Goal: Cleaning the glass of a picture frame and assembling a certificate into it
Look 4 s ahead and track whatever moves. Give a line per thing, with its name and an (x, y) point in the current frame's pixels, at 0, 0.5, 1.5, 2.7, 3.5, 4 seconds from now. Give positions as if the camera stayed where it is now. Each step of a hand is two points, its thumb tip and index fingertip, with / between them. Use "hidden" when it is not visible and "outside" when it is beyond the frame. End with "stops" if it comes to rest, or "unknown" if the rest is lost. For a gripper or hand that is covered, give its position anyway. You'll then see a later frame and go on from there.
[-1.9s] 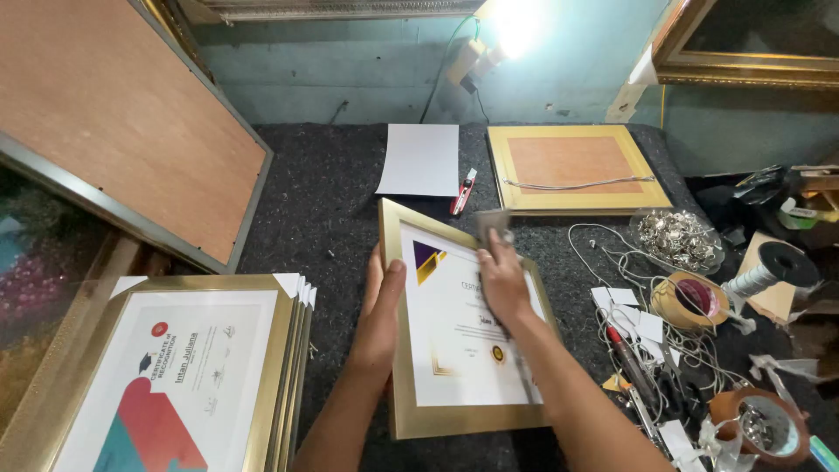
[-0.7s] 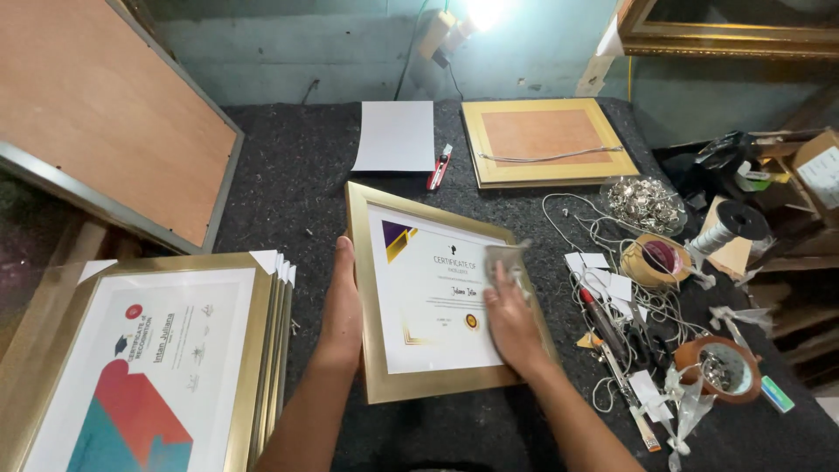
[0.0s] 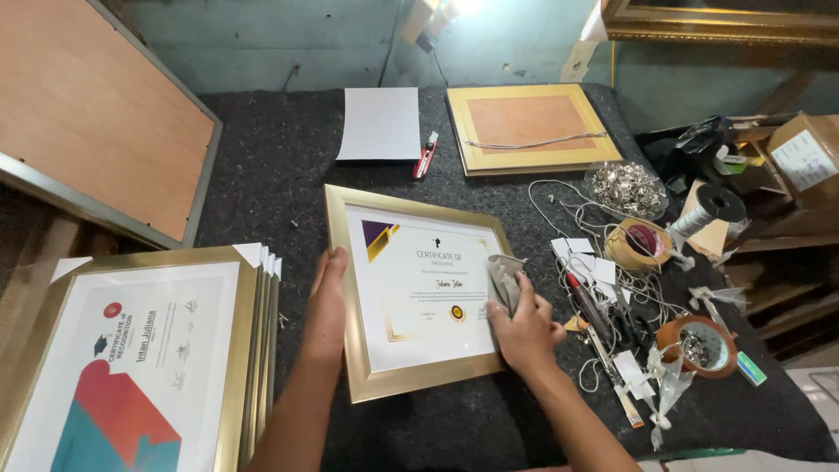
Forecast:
gold-framed certificate with purple corners: (427, 291) (446, 291) (446, 291) (434, 282) (449, 265) (452, 270)
grey wiping cloth: (505, 281) (437, 266) (410, 294) (499, 257) (393, 316) (497, 327)
left hand: (346, 246)/(336, 237) (406, 265)/(392, 242) (385, 252)/(388, 267) (368, 250)/(358, 228) (386, 226)/(357, 201) (393, 216)/(365, 191)
right hand: (491, 304)/(518, 274) (467, 227)/(442, 228) (439, 231)/(403, 251) (488, 262)/(496, 262) (380, 334)/(387, 320) (486, 322)/(497, 317)

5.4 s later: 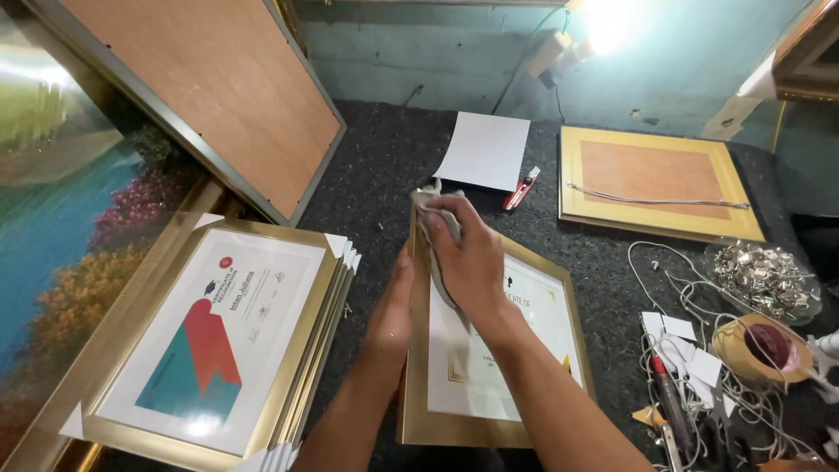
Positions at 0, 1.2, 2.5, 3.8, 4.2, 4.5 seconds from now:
gold-framed certificate with purple corners: (496, 328) (476, 326) (441, 305) (455, 314) (458, 321) (447, 328)
grey wiping cloth: (435, 223) (499, 248) (550, 428) (520, 372) (424, 302) (545, 306)
left hand: (416, 246)/(418, 228) (391, 265)/(407, 243) (406, 247)/(400, 215) (415, 251)/(407, 219) (411, 252)/(411, 232) (379, 275)/(377, 249)
right hand: (430, 218)/(429, 206) (490, 231)/(499, 230) (546, 401)/(560, 400) (515, 355)/(530, 352) (437, 296)/(450, 282) (533, 309)/(537, 298)

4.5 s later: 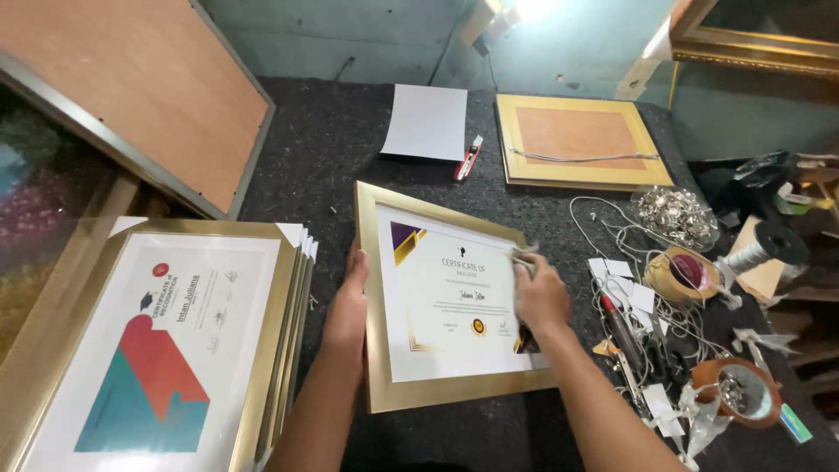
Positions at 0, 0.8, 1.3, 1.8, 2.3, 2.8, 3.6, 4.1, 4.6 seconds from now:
gold-framed certificate with purple corners: (456, 298) (461, 307) (464, 296) (464, 277) (470, 285) (453, 292) (452, 284) (448, 284) (437, 287)
grey wiping cloth: (524, 266) (472, 226) (505, 218) (482, 241) (422, 288) (398, 312) (421, 344) (441, 358) (538, 364)
left hand: (376, 254)/(363, 228) (385, 278)/(372, 248) (392, 281)/(403, 263) (392, 230)/(370, 206) (390, 224)/(382, 203) (371, 242)/(387, 230) (407, 236)/(385, 199) (393, 244)/(388, 211) (396, 235)/(375, 205)
right hand: (515, 270)/(515, 260) (472, 208)/(474, 211) (502, 214)/(500, 212) (476, 242)/(473, 224) (413, 285)/(410, 250) (394, 323)/(386, 292) (415, 365)/(434, 338) (438, 355)/(446, 348) (530, 348)/(539, 345)

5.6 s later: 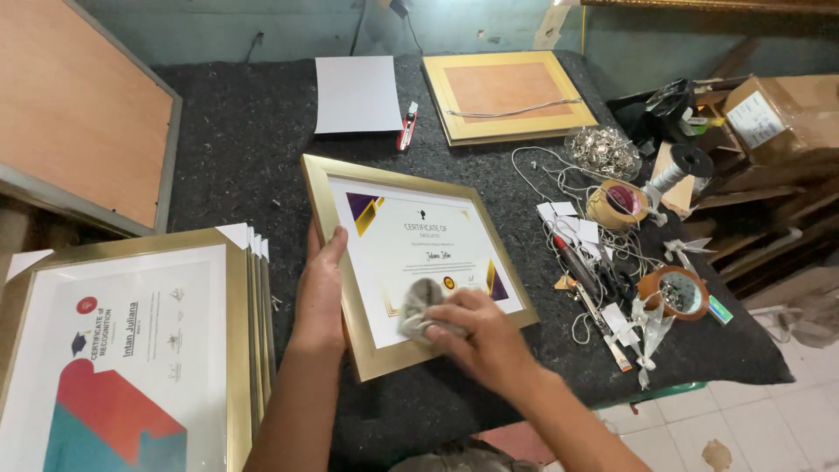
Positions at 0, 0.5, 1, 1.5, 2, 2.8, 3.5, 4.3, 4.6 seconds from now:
gold-framed certificate with purple corners: (421, 258) (422, 258) (418, 264) (423, 254) (444, 239) (434, 229) (424, 263) (412, 260) (421, 266)
grey wiping cloth: (423, 311) (391, 328) (502, 309) (493, 237) (397, 178) (399, 160) (460, 213) (446, 233) (412, 247)
left hand: (342, 228)/(338, 204) (349, 217)/(321, 194) (338, 226)/(313, 205) (332, 229)/(333, 216) (370, 198)/(344, 182) (361, 201)/(325, 188) (336, 220)/(310, 210) (352, 214)/(319, 188) (349, 219)/(316, 194)
right hand: (429, 335)/(427, 316) (389, 345)/(382, 328) (475, 304)/(485, 301) (486, 241)/(489, 237) (389, 179)/(391, 172) (402, 157)/(404, 153) (459, 223)/(457, 209) (442, 240)/(440, 227) (406, 261)/(404, 236)

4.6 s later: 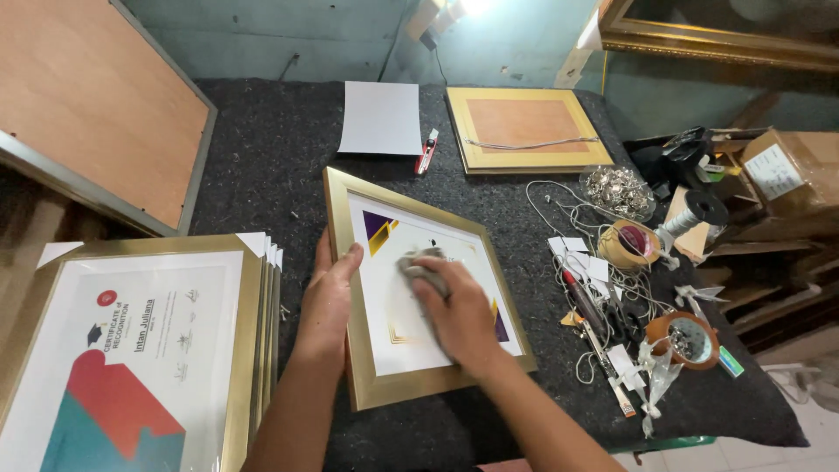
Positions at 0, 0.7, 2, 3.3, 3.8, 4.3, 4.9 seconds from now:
grey wiping cloth: (421, 271) (459, 267) (485, 262) (497, 276) (472, 273) (408, 282) (401, 296)
left hand: (363, 240)/(335, 213) (373, 247)/(342, 214) (363, 247)/(335, 218) (353, 254)/(328, 229) (370, 240)/(341, 216) (375, 233)/(349, 210) (380, 231)/(352, 206)
right hand: (413, 284)/(414, 260) (451, 274)/(450, 256) (481, 269)/(478, 257) (497, 285)/(495, 271) (466, 277)/(462, 261) (398, 297)/(389, 273) (388, 313)/(379, 285)

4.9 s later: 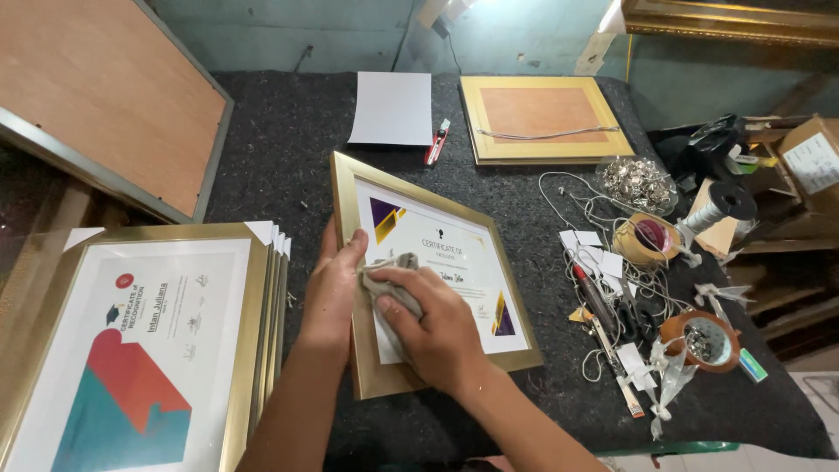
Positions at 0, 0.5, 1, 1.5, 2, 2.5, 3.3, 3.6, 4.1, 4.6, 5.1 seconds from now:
gold-framed certificate with purple corners: (434, 278) (427, 282) (421, 284) (417, 283) (423, 279) (416, 280) (429, 268) (422, 279) stops
grey wiping cloth: (392, 285) (434, 271) (499, 268) (464, 270) (392, 279) (378, 267) (378, 362) (536, 366) (489, 362) (452, 375) (449, 369)
left hand: (368, 219)/(345, 194) (355, 232)/(333, 208) (344, 243)/(323, 218) (345, 243)/(323, 216) (351, 236)/(335, 215) (318, 227)/(379, 237) (348, 213)/(402, 221) (342, 237)/(365, 231) (349, 242)/(363, 225) (332, 238)/(364, 242) (347, 247)/(359, 230)
right hand: (378, 302)/(370, 273) (428, 273)/(424, 258) (495, 274)/(495, 263) (456, 273)/(454, 256) (382, 300)/(378, 271) (372, 275)/(373, 257) (375, 407)/(378, 390) (517, 371)/(516, 365) (465, 345)/(468, 337) (436, 361)/(445, 365) (431, 356)/(443, 352)

